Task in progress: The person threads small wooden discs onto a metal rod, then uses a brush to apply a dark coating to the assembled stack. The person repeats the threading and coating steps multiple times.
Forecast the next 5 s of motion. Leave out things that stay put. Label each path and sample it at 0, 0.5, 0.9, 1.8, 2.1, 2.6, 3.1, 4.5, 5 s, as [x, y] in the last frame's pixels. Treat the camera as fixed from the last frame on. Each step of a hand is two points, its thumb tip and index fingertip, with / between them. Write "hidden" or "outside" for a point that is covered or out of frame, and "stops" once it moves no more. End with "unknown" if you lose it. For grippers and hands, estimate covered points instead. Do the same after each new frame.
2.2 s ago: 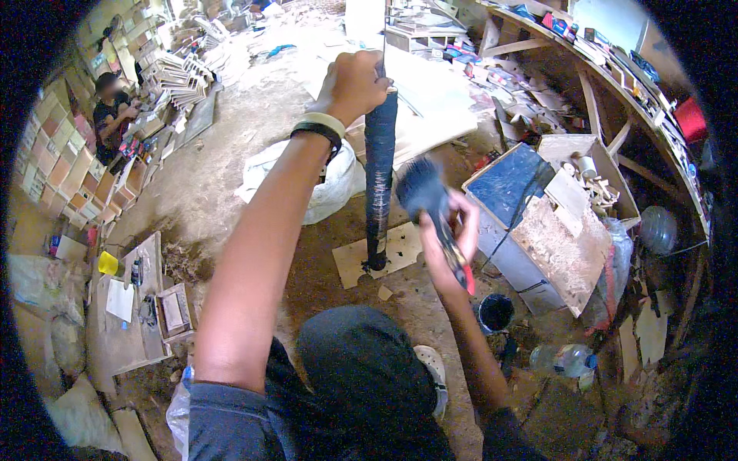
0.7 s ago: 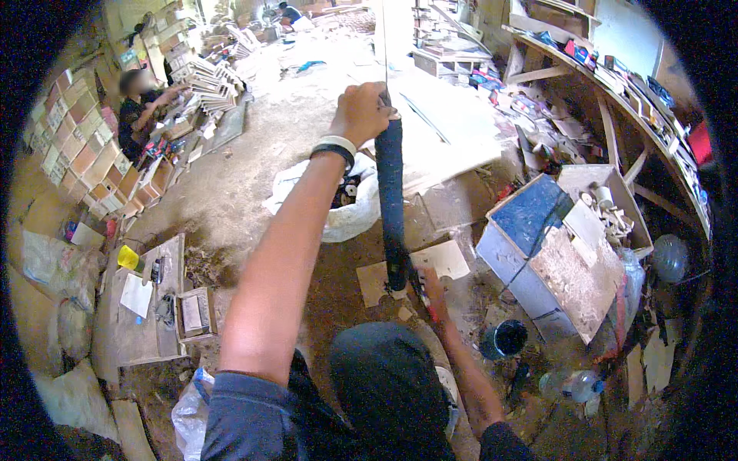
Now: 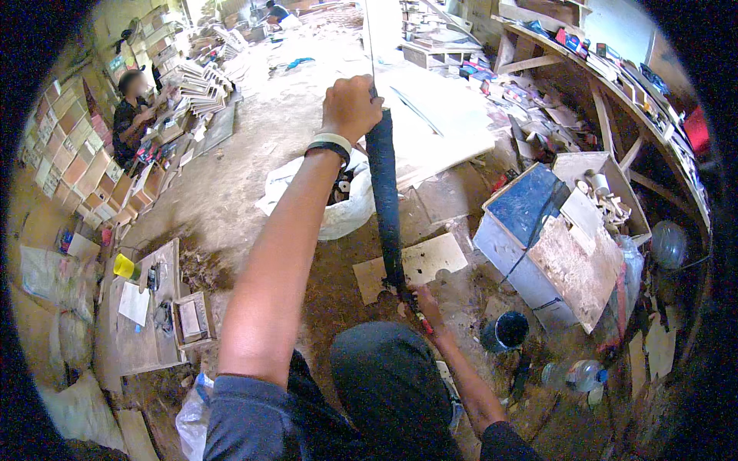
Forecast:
paintbrush with red-tipped handle: [416, 308] [414, 300] [414, 296] [421, 205] [414, 301] [422, 246] [430, 191] [420, 286] [418, 228]
thin metal rod: [382, 159] [375, 163] [371, 165] [388, 162] [398, 155] [402, 157] [397, 156] [375, 155] [375, 157]
left hand: [379, 100]/[369, 92] [372, 102]/[358, 96] [364, 100]/[351, 96] [391, 99]/[378, 91] [401, 103]/[393, 89] [405, 102]/[396, 90] [402, 102]/[387, 92] [365, 103]/[371, 99] [363, 103]/[375, 99]
right hand: [406, 288]/[408, 277] [409, 279]/[408, 271] [409, 281]/[407, 269] [412, 206]/[424, 188] [402, 293]/[409, 277] [421, 237]/[420, 231] [418, 180]/[434, 162] [409, 280]/[414, 262] [415, 227]/[418, 215]

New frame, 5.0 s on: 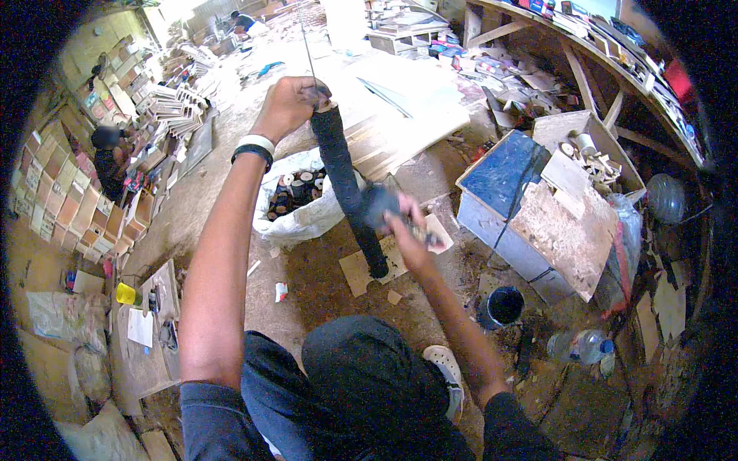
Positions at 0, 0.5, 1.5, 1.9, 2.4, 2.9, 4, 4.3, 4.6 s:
paintbrush with red-tipped handle: [392, 214] [383, 180] [389, 241] [393, 239] [388, 175] [400, 265] [405, 141] [409, 202] [403, 223]
long stack of dark-coated discs: [347, 192] [345, 193] [352, 188] [357, 188] [350, 189] [341, 190] [351, 195] [362, 196] [359, 197]
left hand: [314, 101]/[325, 95] [301, 106]/[312, 96] [324, 95]/[329, 91] [332, 92]/[337, 90] [305, 100]/[331, 92] [300, 107]/[319, 102] [323, 104]/[318, 99] [336, 104]/[327, 102] [332, 106]/[323, 105]
right hand: [387, 214]/[391, 202] [372, 194]/[379, 169] [376, 231]/[374, 209] [380, 235]/[387, 215] [376, 171]/[382, 149] [393, 268]/[398, 250] [391, 137]/[393, 123] [402, 197]/[412, 185] [395, 219]/[406, 209]

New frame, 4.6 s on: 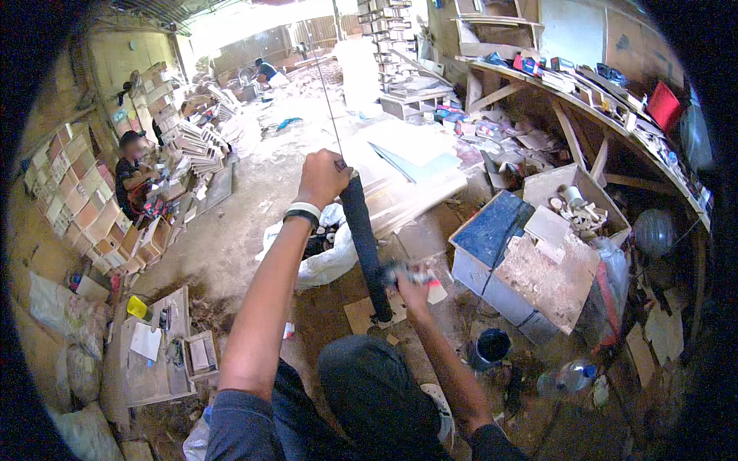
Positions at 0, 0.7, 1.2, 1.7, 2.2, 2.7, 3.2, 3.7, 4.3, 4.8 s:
paintbrush with red-tipped handle: [402, 274] [494, 335] hidden hidden hidden hidden hidden hidden hidden hidden
long stack of dark-coated discs: [366, 248] [365, 246] [356, 233] [315, 112] [279, 133] [481, 210] [404, 161] [352, 200] [373, 171] [366, 181]
thin metal rod: [355, 207] [351, 215] [350, 199] [297, 71] [272, 128] [481, 210] [404, 161] [386, 153] [410, 139] [403, 143]
left hand: [349, 171]/[341, 170] [341, 168]/[330, 166] [346, 157]/[332, 153] outside [167, 51]/[169, 57] [376, 235]/[372, 233] [351, 222]/[345, 216] [338, 228]/[338, 229] [335, 205]/[343, 211] [335, 212]/[349, 210]
right hand: [396, 271]/[405, 263] [496, 342]/[494, 316] [510, 324]/[508, 303] [402, 235]/[391, 233] [400, 241]/[400, 234] [624, 163]/[626, 148] [503, 44]/[506, 43] outside outside outside

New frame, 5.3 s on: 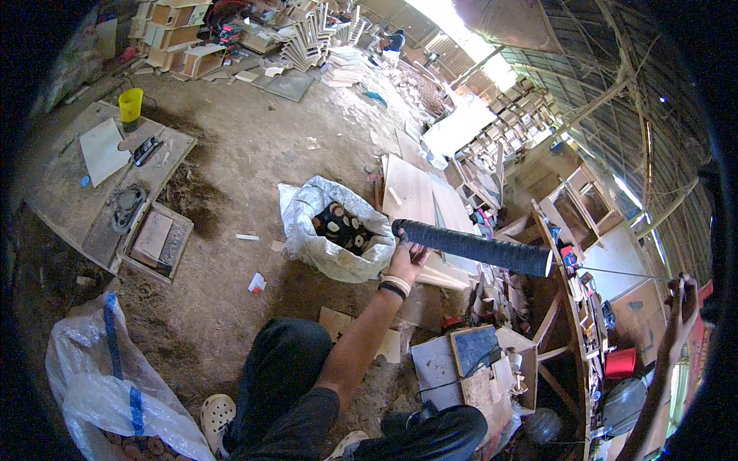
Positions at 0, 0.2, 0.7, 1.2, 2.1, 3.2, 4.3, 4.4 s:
long stack of dark-coated discs: [473, 247] [486, 248] [485, 249] [478, 247] [480, 250] [458, 246] stops
thin metal rod: [530, 260] [536, 260] [546, 262] [544, 260] [547, 266] stops
left hand: [400, 227]/[405, 242] [410, 224]/[418, 233] [413, 229]/[423, 234] [416, 230]/[425, 238] [438, 239]/[443, 245] [421, 236]/[431, 243] [428, 241]/[439, 248] [429, 241]/[440, 248]
right hand: [681, 288]/[680, 278] [688, 292]/[690, 279] [691, 294]/[693, 280] [687, 292]/[689, 277] [695, 299]/[695, 299] [690, 305]/[693, 293] [693, 315]/[691, 315] [694, 316]/[693, 314]

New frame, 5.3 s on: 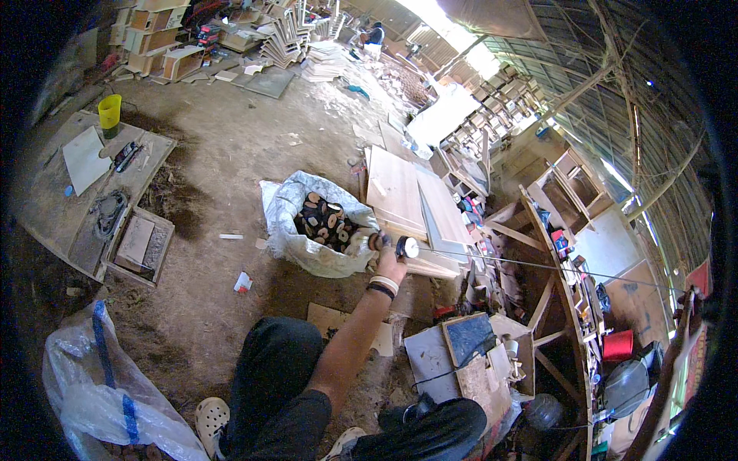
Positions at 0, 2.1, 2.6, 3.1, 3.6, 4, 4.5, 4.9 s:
thin metal rod: [536, 264] hidden [447, 252] [446, 292] [429, 320] [430, 336] [422, 325] [442, 341]
clear plastic bag with red and blue stripes: [113, 392] [113, 392] [119, 410] [106, 411] [117, 437] stops
left hand: [381, 232]/[392, 235] [485, 265]/[496, 247] unknown
right hand: [689, 292]/[689, 292] [551, 220]/[537, 184] [484, 219]/[471, 208] [484, 256]/[473, 239] [473, 273]/[462, 255] [478, 298]/[472, 275] [480, 292]/[463, 280] [480, 310]/[469, 291]

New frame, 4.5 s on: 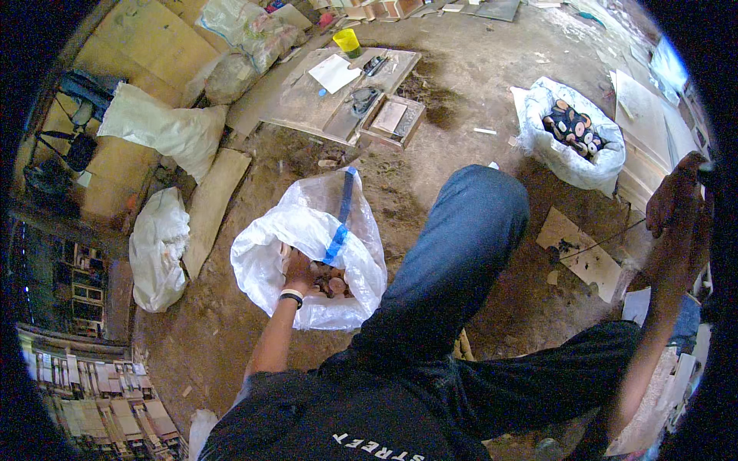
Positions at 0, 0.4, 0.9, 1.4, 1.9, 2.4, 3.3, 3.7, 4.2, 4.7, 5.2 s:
thin metal rod: [634, 225] [642, 227] [635, 219] [635, 221] [635, 222] [465, 228] [419, 227] [424, 220] [430, 213] [528, 178] hidden
short stack of bare wooden discs: hidden hidden [305, 266] [317, 275] [309, 285] [260, 207] [259, 184] [262, 175] [292, 166] [518, 168] hidden
left hand: [322, 265]/[312, 244] [316, 275]/[308, 248] [326, 276]/[304, 257] [338, 273]/[327, 259] [302, 288]/[305, 275] [236, 204]/[255, 182] [226, 196]/[236, 177] [226, 191]/[228, 168] [248, 178]/[253, 150] [428, 93]/[441, 91] [401, 170]/[407, 163]
right hand: [692, 199]/[677, 180] [681, 193]/[673, 171] [673, 186]/[664, 169] [680, 180]/[670, 162] [678, 189]/[668, 170] [515, 241]/[492, 231] [496, 255]/[478, 239] [486, 248]/[472, 236] [483, 239]/[469, 226] [547, 196]/[540, 178] [544, 199]/[533, 202]

